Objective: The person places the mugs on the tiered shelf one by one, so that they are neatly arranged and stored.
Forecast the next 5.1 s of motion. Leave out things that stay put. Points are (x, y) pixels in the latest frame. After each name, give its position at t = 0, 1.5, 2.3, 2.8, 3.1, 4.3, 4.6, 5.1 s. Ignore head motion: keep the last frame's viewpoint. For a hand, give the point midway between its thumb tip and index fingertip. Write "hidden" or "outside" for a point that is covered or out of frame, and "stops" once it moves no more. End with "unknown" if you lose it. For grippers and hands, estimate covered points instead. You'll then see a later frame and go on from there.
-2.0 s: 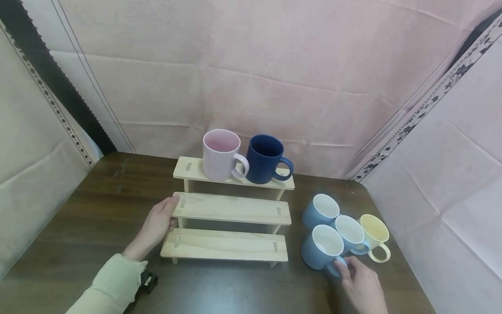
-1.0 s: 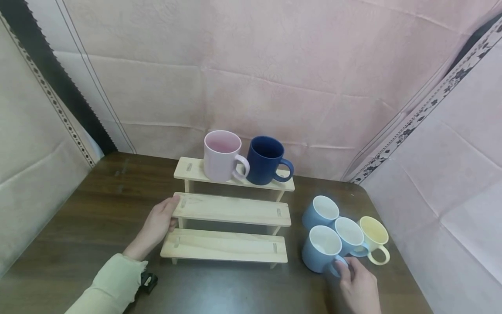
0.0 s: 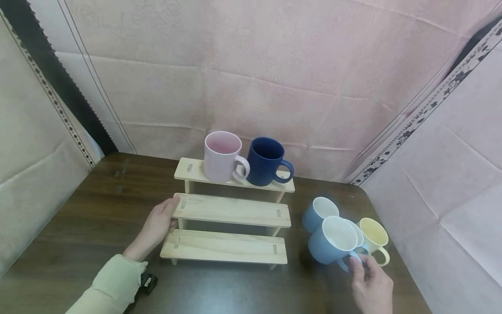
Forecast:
light blue mug: (332, 241) (314, 227) (277, 214) (243, 208) (231, 205) (219, 201) stops
right hand: (351, 258) (334, 245) (296, 227) (260, 218) (248, 213) (233, 207) (236, 211) (271, 211)

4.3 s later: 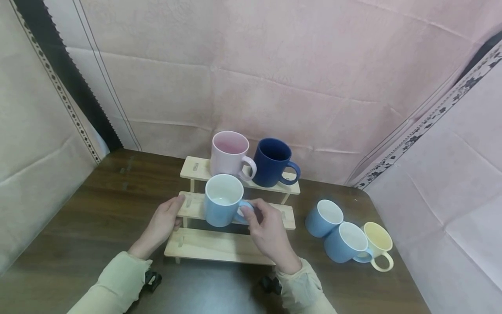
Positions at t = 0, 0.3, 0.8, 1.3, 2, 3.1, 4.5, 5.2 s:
right hand: (239, 207) (242, 211) (276, 213) (322, 222) (336, 232) (335, 237) (359, 248) (357, 248)

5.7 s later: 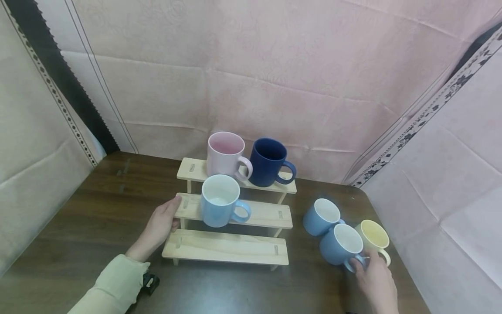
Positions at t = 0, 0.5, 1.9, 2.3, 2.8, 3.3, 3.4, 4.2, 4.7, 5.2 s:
light blue mug: (341, 244) (341, 246) (347, 254) (346, 250) (339, 243) (324, 246) (322, 249) (324, 236) (322, 223) (296, 212)
right hand: (356, 257) (355, 264) (367, 268) (367, 266) (360, 260) (346, 256) (343, 256) (347, 247) (345, 238) (318, 223)

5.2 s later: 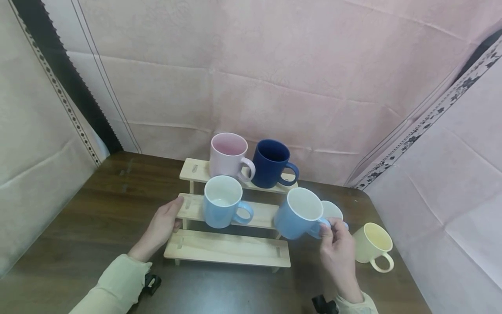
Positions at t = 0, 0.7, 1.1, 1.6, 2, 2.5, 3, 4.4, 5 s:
light blue mug: (298, 214) (277, 205) (271, 206) stops
right hand: (320, 226) (295, 214) (289, 213) (288, 212) (316, 217) (385, 240) (392, 253) (378, 261) (377, 261)

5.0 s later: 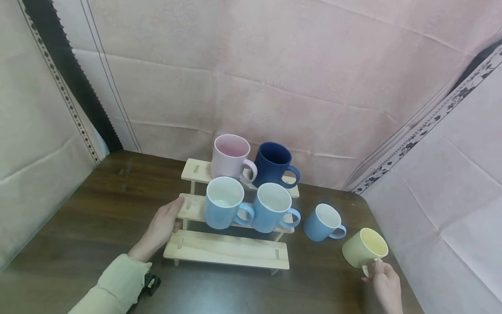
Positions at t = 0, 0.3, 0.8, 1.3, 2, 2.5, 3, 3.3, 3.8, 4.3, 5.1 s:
pale yellow mug: (365, 248) (365, 250) (368, 246) (364, 242) (343, 244) (313, 247) (279, 254) (267, 253) (255, 253) (246, 253) (238, 250)
right hand: (374, 264) (377, 266) (382, 264) (383, 264) (368, 267) (339, 268) (304, 269) (291, 267) (278, 265) (268, 265) (259, 262)

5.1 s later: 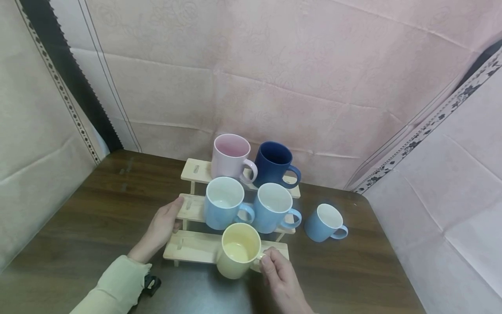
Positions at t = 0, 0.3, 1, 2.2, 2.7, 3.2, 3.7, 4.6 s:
pale yellow mug: (238, 251) (233, 249) (221, 250) stops
right hand: (260, 263) (253, 262) (241, 262) (279, 239) (329, 224) (336, 224) (342, 229) (339, 243)

